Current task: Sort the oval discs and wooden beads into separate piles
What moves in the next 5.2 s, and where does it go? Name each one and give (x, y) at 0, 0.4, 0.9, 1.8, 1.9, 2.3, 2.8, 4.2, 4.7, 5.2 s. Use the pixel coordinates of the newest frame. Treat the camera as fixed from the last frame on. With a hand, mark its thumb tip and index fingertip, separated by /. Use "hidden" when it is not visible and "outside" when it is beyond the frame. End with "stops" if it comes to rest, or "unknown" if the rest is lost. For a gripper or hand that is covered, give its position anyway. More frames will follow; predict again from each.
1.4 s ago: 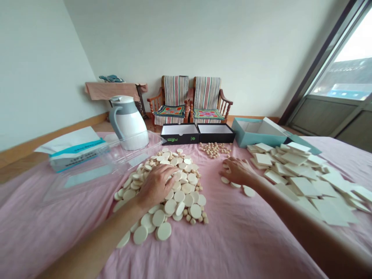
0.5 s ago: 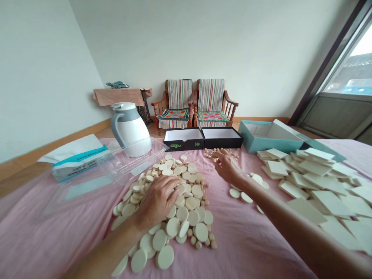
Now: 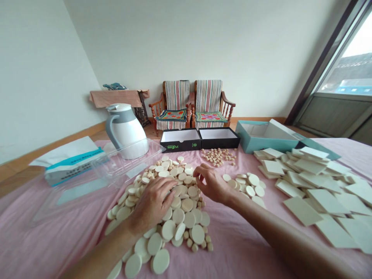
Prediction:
cream oval disc: hidden hidden hidden (216, 179) (230, 192) hidden hidden hidden hidden hidden
small wooden bead: (196, 177) (208, 170) hidden hidden hidden hidden hidden hidden hidden hidden
small wooden bead: hidden hidden hidden hidden hidden hidden hidden hidden (198, 182) (218, 162)
right hand: (201, 179)/(196, 178) (213, 171)/(209, 172) (215, 172)/(208, 169) (224, 183)/(214, 181) (239, 192)/(226, 190) (209, 179)/(199, 175) (204, 177)/(198, 176) (203, 182)/(198, 180) (205, 182)/(199, 182) (222, 164)/(216, 161)

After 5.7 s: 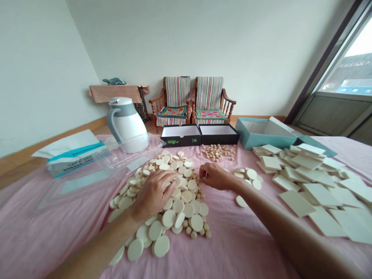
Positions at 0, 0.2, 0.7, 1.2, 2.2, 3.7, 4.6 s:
small wooden bead: (201, 179) (218, 159) hidden hidden hidden hidden hidden
small wooden bead: hidden hidden (197, 180) (204, 172) hidden hidden hidden
right hand: (208, 178)/(203, 179) (223, 162)/(216, 160) (205, 180)/(198, 180) (210, 174)/(206, 175) (215, 163)/(208, 161) (200, 174)/(192, 173) (200, 177)/(193, 177)

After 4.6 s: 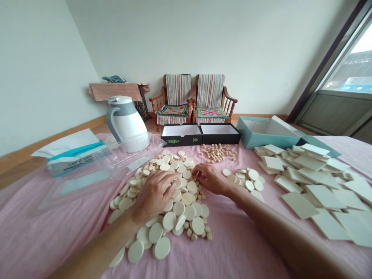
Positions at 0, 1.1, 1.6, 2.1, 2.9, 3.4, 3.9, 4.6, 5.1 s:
small wooden bead: hidden (201, 185) (207, 168) hidden hidden hidden hidden hidden hidden
small wooden bead: hidden hidden hidden hidden (194, 179) (213, 160) hidden hidden hidden
right hand: (201, 177)/(194, 178) (206, 187)/(203, 186) (210, 168)/(207, 168) (201, 185)/(199, 186) (201, 181)/(195, 181) (217, 164)/(211, 160) (202, 190)/(199, 189) (213, 180)/(207, 180) (217, 167)/(209, 165)

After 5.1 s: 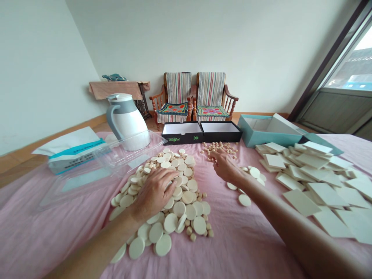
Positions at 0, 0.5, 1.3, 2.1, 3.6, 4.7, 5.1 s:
cream oval disc: (192, 185) (191, 185) (232, 185) hidden hidden hidden hidden
cream oval disc: hidden hidden (178, 182) (218, 173) hidden hidden hidden
cream oval disc: hidden hidden hidden hidden hidden (190, 172) (237, 175)
left hand: (175, 181)/(181, 175) (176, 182)/(183, 175) (179, 186)/(184, 179) (218, 167)/(219, 174) (176, 186)/(181, 184) (173, 184)/(176, 180) (174, 184)/(176, 181)
right hand: (218, 165)/(209, 162) (197, 190)/(189, 185) (228, 186)/(221, 179) (225, 200)/(226, 206) (198, 192)/(191, 184) (192, 177)/(185, 173) (234, 174)/(229, 169)

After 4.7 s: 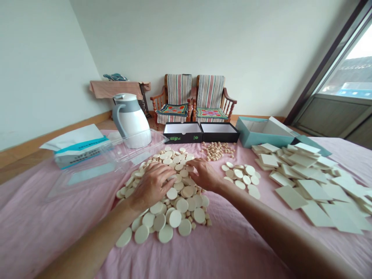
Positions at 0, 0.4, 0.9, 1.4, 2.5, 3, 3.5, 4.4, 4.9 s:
cream oval disc: (190, 168) (234, 171) hidden hidden hidden hidden hidden hidden hidden
cream oval disc: hidden hidden (189, 159) (204, 163) hidden hidden hidden hidden hidden
cream oval disc: hidden hidden hidden hidden (192, 155) (237, 171) hidden hidden hidden
right hand: (192, 173)/(186, 169) (230, 170)/(226, 166) (199, 163)/(191, 158) (205, 165)/(201, 163) (193, 154)/(192, 157) (236, 167)/(234, 172) (193, 163)/(186, 161) (215, 168)/(209, 165) (209, 165)/(202, 162)

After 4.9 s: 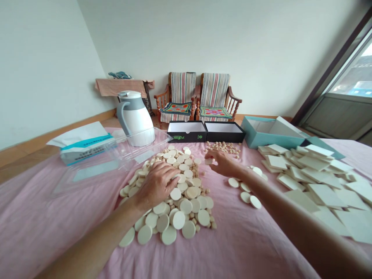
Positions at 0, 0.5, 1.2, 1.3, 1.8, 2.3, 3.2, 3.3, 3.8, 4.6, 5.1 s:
cream oval disc: (210, 161) (238, 175) hidden hidden hidden hidden hidden hidden hidden hidden hidden
cream oval disc: hidden hidden (223, 167) (235, 173) hidden hidden hidden hidden hidden hidden hidden
cream oval disc: hidden hidden hidden (197, 182) (197, 182) (197, 182) (228, 187) (240, 195) hidden hidden hidden
small wooden bead: hidden hidden hidden hidden hidden hidden hidden hidden hidden (197, 167) (199, 149)
right hand: (214, 165)/(206, 161) (245, 177)/(235, 177) (226, 170)/(218, 168) (242, 177)/(232, 172) (227, 172)/(228, 163) (236, 177)/(236, 176) (235, 190)/(225, 186) (248, 196)/(235, 191) (208, 173)/(202, 174) (203, 166)/(197, 166) (202, 152)/(197, 150)

